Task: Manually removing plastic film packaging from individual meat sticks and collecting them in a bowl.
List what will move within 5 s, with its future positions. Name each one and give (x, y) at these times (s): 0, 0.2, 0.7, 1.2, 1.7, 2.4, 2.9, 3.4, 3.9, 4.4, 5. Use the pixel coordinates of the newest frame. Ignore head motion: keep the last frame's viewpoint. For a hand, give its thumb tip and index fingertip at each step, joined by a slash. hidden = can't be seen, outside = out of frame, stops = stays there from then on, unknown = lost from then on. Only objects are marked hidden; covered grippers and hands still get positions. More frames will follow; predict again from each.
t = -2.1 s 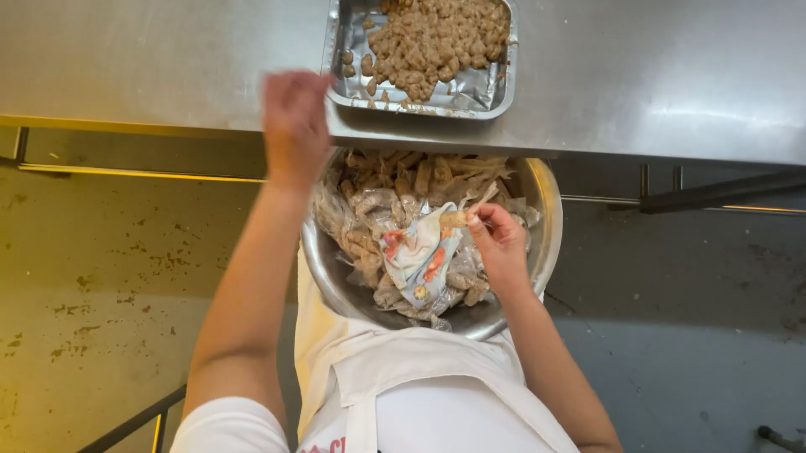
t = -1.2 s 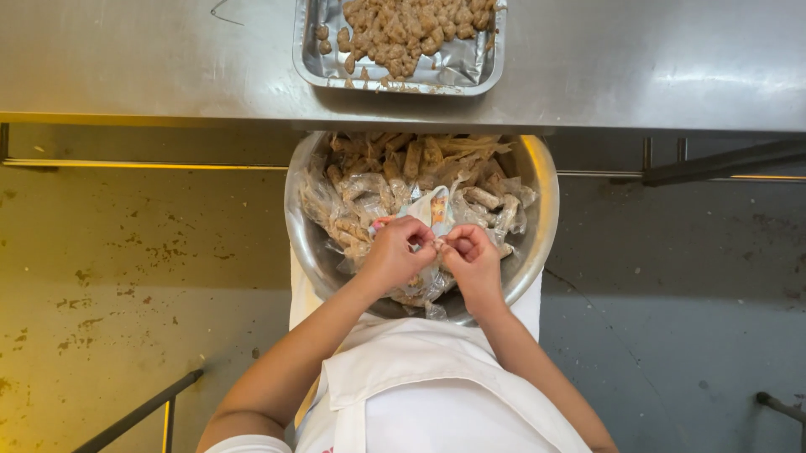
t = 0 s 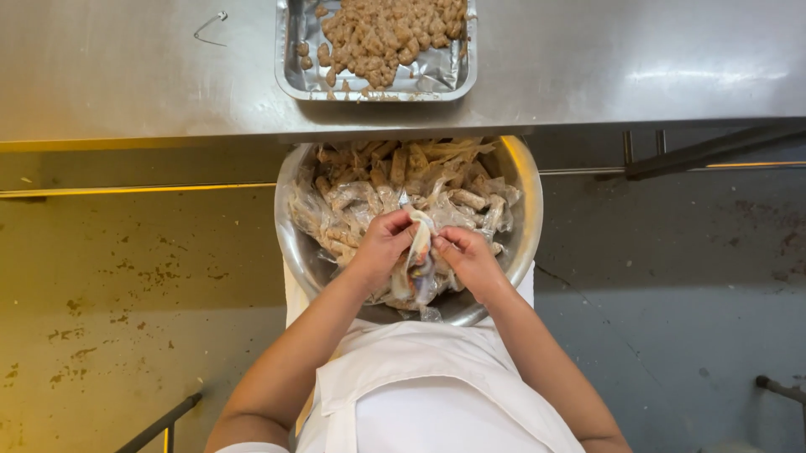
patterned cloth: (417, 252) (402, 257) (396, 228) (374, 203) stops
film-wrapped meat stick: hidden hidden hidden (472, 221) (439, 253) (455, 228) (485, 209) (408, 211) (424, 230) (425, 245) (441, 243)
left hand: (427, 226)/(431, 228) (400, 218)/(413, 222) (398, 216)/(409, 196) (466, 222)/(461, 212) (405, 166)/(421, 179) (432, 222)/(433, 212) (303, 133)/(304, 83) (406, 219)/(412, 211) (421, 233)/(420, 227) (421, 250)/(420, 245) (432, 219)/(432, 214)
right hand: (434, 240)/(430, 240) (417, 253)/(414, 261) (463, 200)/(452, 189) (482, 192)/(473, 191) (441, 233)/(431, 245) (456, 231)/(457, 245) (485, 216)/(477, 220) (430, 201)/(427, 196) (428, 229)/(426, 222) (427, 241)/(440, 232) (438, 235)/(430, 228)

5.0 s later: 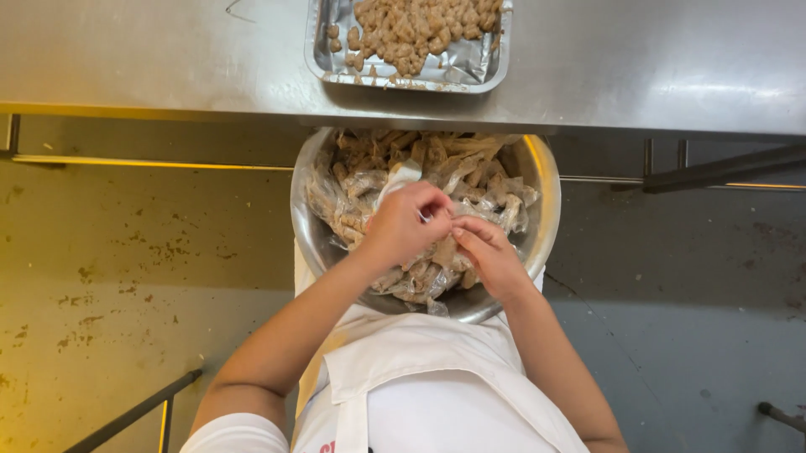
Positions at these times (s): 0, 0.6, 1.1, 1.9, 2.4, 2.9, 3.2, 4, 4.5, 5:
patterned cloth: (398, 184) (440, 240) (394, 173) stops
film-wrapped meat stick: hidden hidden hidden (471, 210) (466, 241) (475, 215) (513, 217) (434, 203) (442, 215) (437, 242)
left hand: (449, 214)/(449, 209) (434, 223)/(438, 221) (443, 245)/(437, 197) (480, 167)/(490, 180) (422, 160)/(432, 159) (465, 230)/(460, 221) (441, 139)/(439, 138) (431, 219)/(432, 218) (444, 224)/(444, 216) (431, 245)/(431, 239)
right hand: (452, 231)/(445, 223) (439, 236)/(433, 232) (458, 220)/(448, 206) (475, 200)/(469, 199) (466, 227)/(456, 237) (472, 229)/(469, 239) (522, 225)/(508, 243) (456, 193)/(451, 192) (448, 219)/(447, 214) (441, 241)/(448, 231)

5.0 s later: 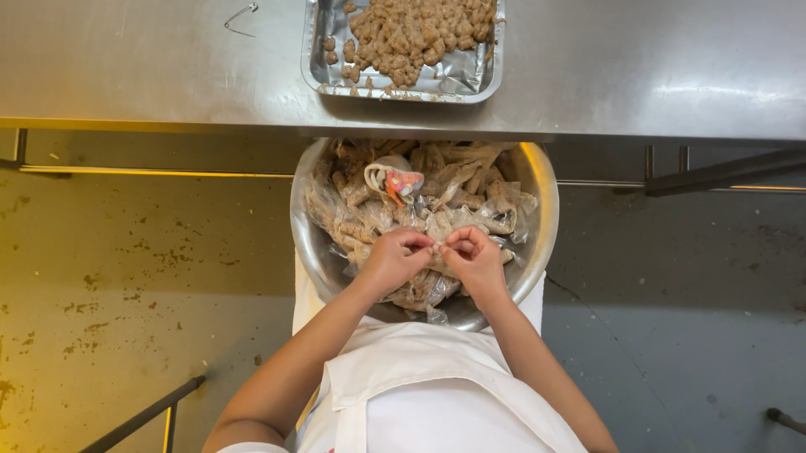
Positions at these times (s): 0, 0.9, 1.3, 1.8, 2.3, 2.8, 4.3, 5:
patterned cloth: (393, 180) (393, 180) (439, 206) (413, 214) (414, 208) stops
film-wrapped meat stick: (437, 250) (451, 250) (444, 255) (411, 265) hidden hidden hidden hidden
film-wrapped meat stick: hidden hidden hidden hidden hidden (474, 212) (511, 217) (445, 213)
left hand: (432, 254)/(431, 248) (446, 211)/(448, 207) (442, 238)/(438, 225) (380, 205)/(376, 216) (368, 59)/outside (483, 192)/(489, 203) (343, 133)/(345, 89) (453, 207)/(456, 202)
right hand: (441, 250)/(448, 240) (451, 225)/(441, 229) (435, 227)/(430, 235) (413, 252)/(409, 259) (477, 224)/(474, 231) (474, 217)/(466, 197) (509, 223)/(498, 228) (444, 220)/(447, 210)

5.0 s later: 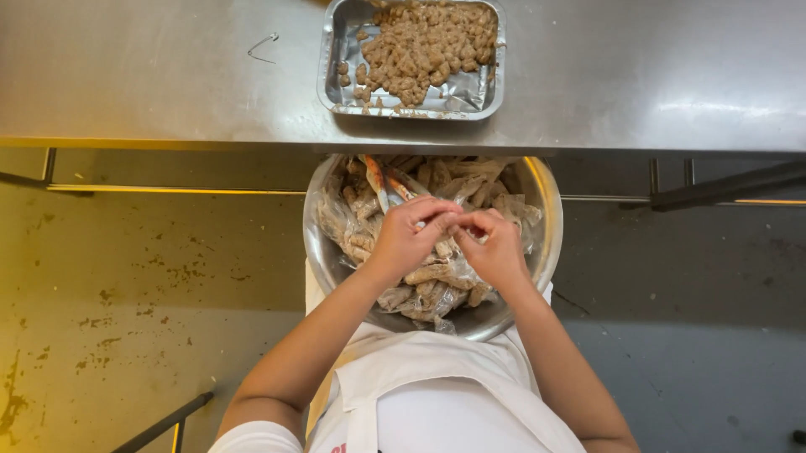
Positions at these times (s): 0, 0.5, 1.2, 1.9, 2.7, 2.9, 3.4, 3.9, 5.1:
patterned cloth: (388, 185) (388, 185) (388, 185) (441, 223) (395, 199) stops
film-wrapped meat stick: (451, 223) (450, 242) (442, 251) (423, 275) hidden hidden hidden hidden hidden
film-wrapped meat stick: hidden hidden hidden hidden hidden (477, 201) (463, 263) (460, 232) (430, 210)
left hand: (459, 217)/(461, 211) (445, 246)/(444, 242) (435, 219)/(434, 218) (427, 234)/(431, 228) (369, 7)/outside (476, 216)/(489, 183) (433, 155)/(444, 175) (448, 239)/(462, 212) (431, 229)/(444, 235)
right hand: (450, 231)/(453, 221) (454, 240)/(453, 230) (448, 246)/(438, 246) (430, 263)/(423, 265) (490, 182)/(486, 182) (476, 198)/(471, 195) (466, 230)/(455, 244) (454, 229)/(445, 241) (445, 203)/(438, 201)

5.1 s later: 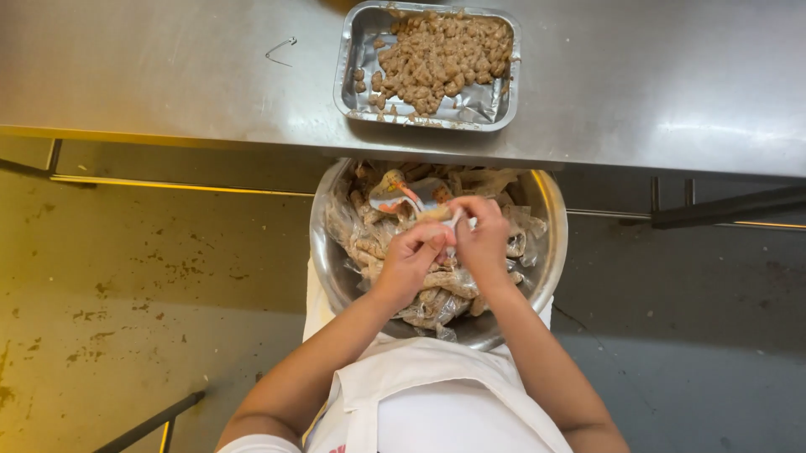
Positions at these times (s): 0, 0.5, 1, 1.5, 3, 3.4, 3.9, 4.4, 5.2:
patterned cloth: (412, 198) (412, 198) (412, 198) (412, 198) (412, 198) (412, 198) (418, 198) (438, 226) (384, 204)
film-wrapped meat stick: (441, 216) (415, 256) (433, 223) (421, 218) (448, 257) (447, 258) (480, 263) (424, 281) hidden
left hand: (442, 235)/(454, 242) (294, 79)/(282, 48) (292, 147)/(295, 141) (378, 182)/(383, 182) (444, 260)/(439, 257) (443, 260)/(442, 257) (454, 240)/(454, 234) (413, 221)/(418, 227) (483, 213)/(493, 186)
right hand: (454, 209)/(448, 207) (426, 241)/(425, 241) (459, 210)/(455, 210) (447, 207)/(444, 207) (457, 260)/(462, 247) (453, 262)/(446, 253) (486, 244)/(476, 241) (425, 266)/(419, 273) (522, 227)/(521, 225)

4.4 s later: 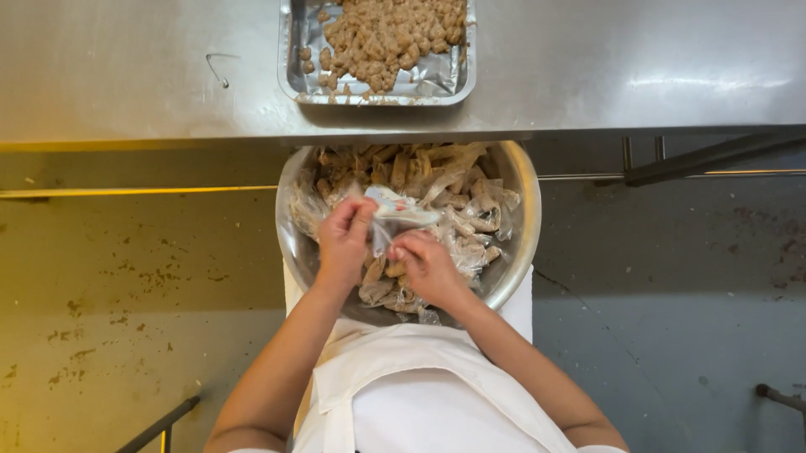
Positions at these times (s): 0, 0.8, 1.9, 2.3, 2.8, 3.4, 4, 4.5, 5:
patterned cloth: (394, 214) (332, 201) stops
open safety pin: (219, 68) (219, 68) (219, 68) (225, 85) (235, 80) (248, 75) (204, 73) stops
film-wrapped meat stick: hidden hidden (421, 228) (424, 222) (418, 217) (431, 230) (429, 249) (432, 225) (474, 225)
left hand: (376, 207)/(382, 214) (448, 192)/(456, 163) (365, 146)/(375, 163) (239, 111)/(222, 80) (398, 198)/(416, 189) (237, 90)/(240, 80) (405, 199)/(419, 195) (423, 235)/(416, 228) (283, 108)/(310, 72)
right hand: (395, 252)/(390, 260) (492, 201)/(491, 200) (434, 231)/(426, 244) (432, 227)/(425, 236) (442, 197)/(437, 192) (445, 205)/(440, 218) (425, 227)/(414, 231) (428, 236)/(429, 240) (476, 230)/(465, 239)

